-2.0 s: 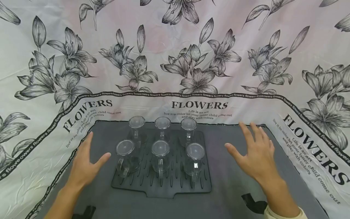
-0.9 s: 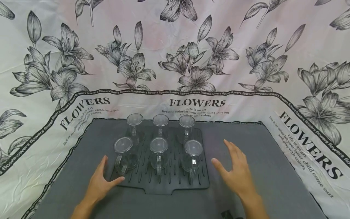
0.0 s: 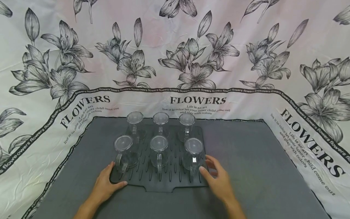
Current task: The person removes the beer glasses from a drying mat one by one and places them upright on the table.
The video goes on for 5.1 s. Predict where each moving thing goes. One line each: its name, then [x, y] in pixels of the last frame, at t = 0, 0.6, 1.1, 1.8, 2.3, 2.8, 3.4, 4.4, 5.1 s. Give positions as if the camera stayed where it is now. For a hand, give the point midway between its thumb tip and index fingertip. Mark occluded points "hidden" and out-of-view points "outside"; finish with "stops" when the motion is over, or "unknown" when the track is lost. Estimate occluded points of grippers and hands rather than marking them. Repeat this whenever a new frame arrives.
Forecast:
clear beer mug with handle: [192, 155] [192, 155] [192, 155] [195, 155] [200, 150] [209, 140] [209, 134] [218, 136] [216, 137]
right hand: [205, 160] [196, 164] [191, 165] [193, 166] [199, 164] [210, 155] [213, 149] [214, 151] [211, 156]

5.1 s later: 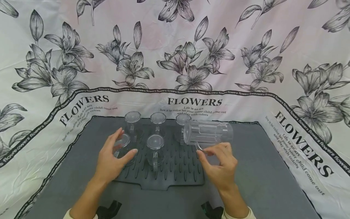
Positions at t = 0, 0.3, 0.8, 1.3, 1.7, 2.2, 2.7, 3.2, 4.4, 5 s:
clear beer mug with handle: [208, 133] [205, 134] [200, 137] [198, 140] [192, 138] [192, 139] [192, 138] [189, 137] [206, 131] [218, 124]
left hand: [132, 139] [158, 133] [183, 132] [184, 138] [178, 137] [179, 144] [181, 148] [184, 151] [170, 146] [128, 139]
right hand: [204, 151] [200, 153] [196, 159] [195, 163] [219, 152] [207, 154] [208, 146] [202, 150] [217, 146] [225, 136]

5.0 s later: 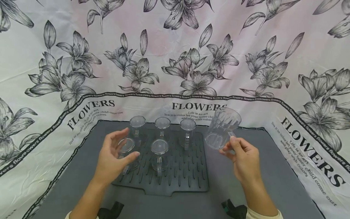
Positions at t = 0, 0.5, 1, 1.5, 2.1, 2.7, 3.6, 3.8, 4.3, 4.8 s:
clear beer mug with handle: [223, 128] [230, 124] [229, 124] [226, 126] [224, 132] [222, 136] stops
left hand: [133, 143] [111, 150] [113, 164] [119, 173] [124, 175] stops
right hand: [230, 141] [236, 135] [234, 133] [230, 134] [228, 140] [227, 143] [239, 137] [241, 137] [242, 138] [234, 142]

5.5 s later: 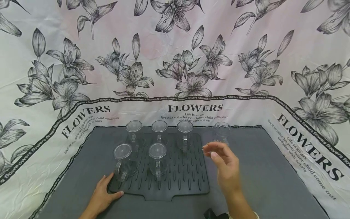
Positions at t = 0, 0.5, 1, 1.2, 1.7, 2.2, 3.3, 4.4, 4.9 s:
clear beer mug with handle: [158, 161] [158, 161] [158, 161] [158, 161] [158, 161] [158, 161] [158, 160] [161, 160] [174, 152]
right hand: [213, 148] [198, 152] [184, 157] [180, 159] [172, 164] [167, 167] [156, 174] [163, 172] [174, 166]

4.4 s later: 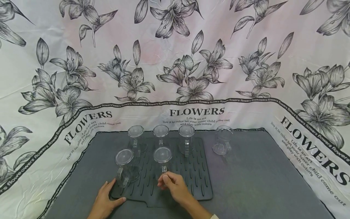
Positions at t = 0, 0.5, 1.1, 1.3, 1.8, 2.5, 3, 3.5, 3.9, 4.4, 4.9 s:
clear beer mug with handle: [163, 164] [175, 156] [192, 144] [195, 138] [199, 135] [200, 138] [201, 140] [197, 143] [193, 144] [192, 145] [190, 146]
left hand: [124, 187] [124, 188] [124, 187] [124, 187] [124, 188] [112, 177] [122, 151] [154, 142] [172, 137] [177, 141] [176, 143]
right hand: [164, 177] [175, 171] [191, 159] [197, 153] [203, 149] [201, 152] [200, 154] [195, 157] [191, 161] [190, 164] [200, 157]

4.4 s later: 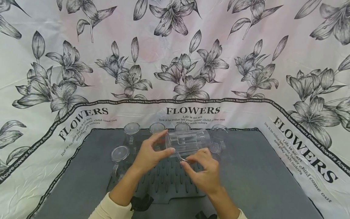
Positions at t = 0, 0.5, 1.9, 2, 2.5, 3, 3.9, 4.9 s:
clear beer mug with handle: [188, 142] [186, 143] [186, 140] [185, 140] [183, 140] [192, 135] [220, 126] [241, 123]
left hand: [174, 139] [173, 141] [177, 151] [178, 151] [180, 152] [172, 146] [117, 145] [116, 175]
right hand: [186, 161] [196, 154] [197, 153] [196, 153] [193, 154] [201, 150] [227, 140] [246, 133]

